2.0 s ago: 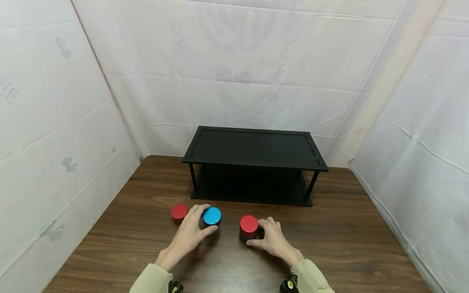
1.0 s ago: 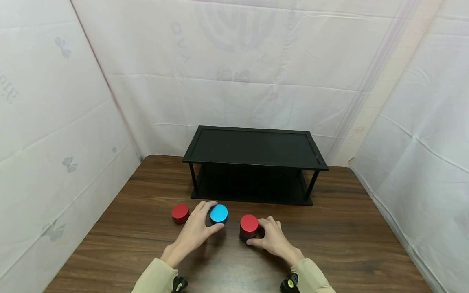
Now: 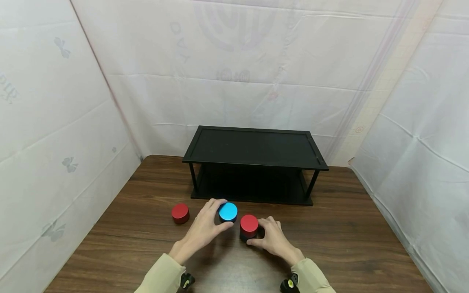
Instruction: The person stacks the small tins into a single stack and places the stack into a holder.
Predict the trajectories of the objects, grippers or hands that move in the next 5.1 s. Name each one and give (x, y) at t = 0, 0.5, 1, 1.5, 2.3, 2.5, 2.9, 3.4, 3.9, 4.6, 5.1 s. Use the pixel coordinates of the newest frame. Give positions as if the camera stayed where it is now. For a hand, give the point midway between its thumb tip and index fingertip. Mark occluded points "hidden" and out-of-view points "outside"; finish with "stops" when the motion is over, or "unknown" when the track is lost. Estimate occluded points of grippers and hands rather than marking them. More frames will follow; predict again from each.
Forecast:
blue round tin: (228, 213) (233, 213) (236, 214) (241, 215) (245, 216) (246, 216) (248, 217) stops
left hand: (224, 213) (228, 213) (233, 213) (237, 214) (241, 216) (243, 217) (245, 217) stops

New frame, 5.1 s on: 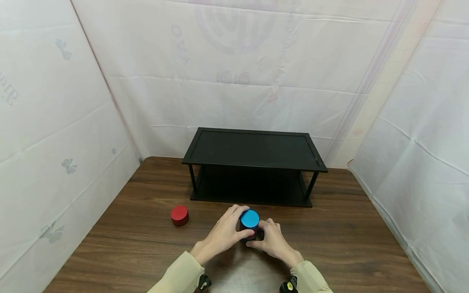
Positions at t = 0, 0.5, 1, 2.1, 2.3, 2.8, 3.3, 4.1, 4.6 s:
left hand: (246, 220) (246, 221) (242, 221) (230, 221) (227, 220) (221, 219) (215, 217) (203, 215) (198, 213)

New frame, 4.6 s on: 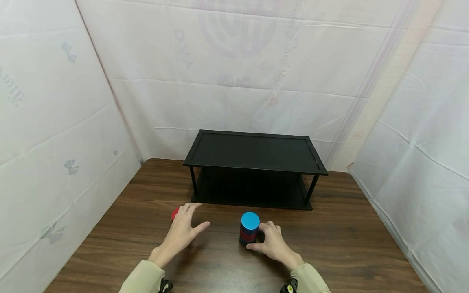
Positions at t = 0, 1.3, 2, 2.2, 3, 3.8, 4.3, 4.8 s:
red round tin: (174, 214) (174, 214) (174, 214) (174, 214) (182, 217) (182, 216) (183, 215) (186, 213)
left hand: (199, 215) (184, 213) (178, 213) (177, 214) (175, 216) (174, 217) (175, 215) (179, 212)

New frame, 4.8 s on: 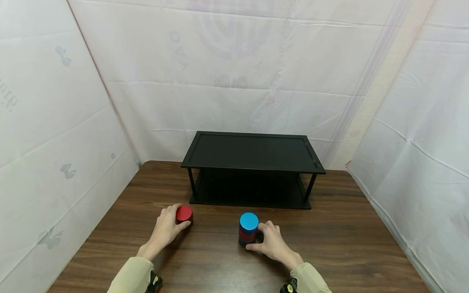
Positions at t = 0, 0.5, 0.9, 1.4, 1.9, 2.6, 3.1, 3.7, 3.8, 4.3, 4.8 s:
red round tin: (184, 215) (189, 212) (192, 210) (196, 208) (199, 206) (204, 205) (208, 205) (213, 204) (213, 204) (217, 204) (223, 204)
left hand: (178, 214) (183, 211) (188, 209) (192, 208) (194, 207) (200, 205) (204, 205) (209, 205) (210, 205) (214, 205) (220, 206)

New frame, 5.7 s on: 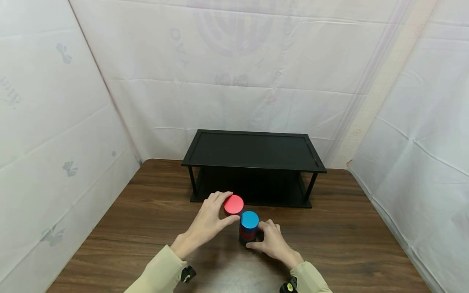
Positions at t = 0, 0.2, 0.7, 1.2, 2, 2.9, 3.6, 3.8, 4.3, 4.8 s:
red round tin: (234, 206) (235, 207) (240, 209) (245, 211) (249, 214) stops
left hand: (230, 207) (233, 208) (237, 209) (242, 212) (247, 214) (247, 214) (247, 214) (247, 214) (239, 223) (240, 232)

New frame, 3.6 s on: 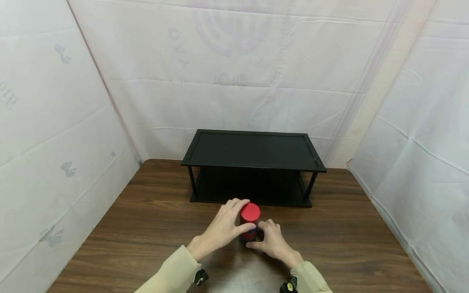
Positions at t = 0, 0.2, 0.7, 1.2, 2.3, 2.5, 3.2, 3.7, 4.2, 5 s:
blue round tin: (254, 228) (254, 228) (254, 228) (254, 228) (254, 228) (254, 228) (247, 228) (245, 227) (245, 224) (245, 221)
left hand: (247, 214) (246, 214) (239, 222) (239, 232) (242, 234) (241, 234) (241, 234) (241, 233) (241, 231) (241, 227)
right hand: (241, 238) (241, 238) (241, 236) (240, 234) (240, 234) (240, 234) (240, 234) (240, 232) (240, 230) (241, 227)

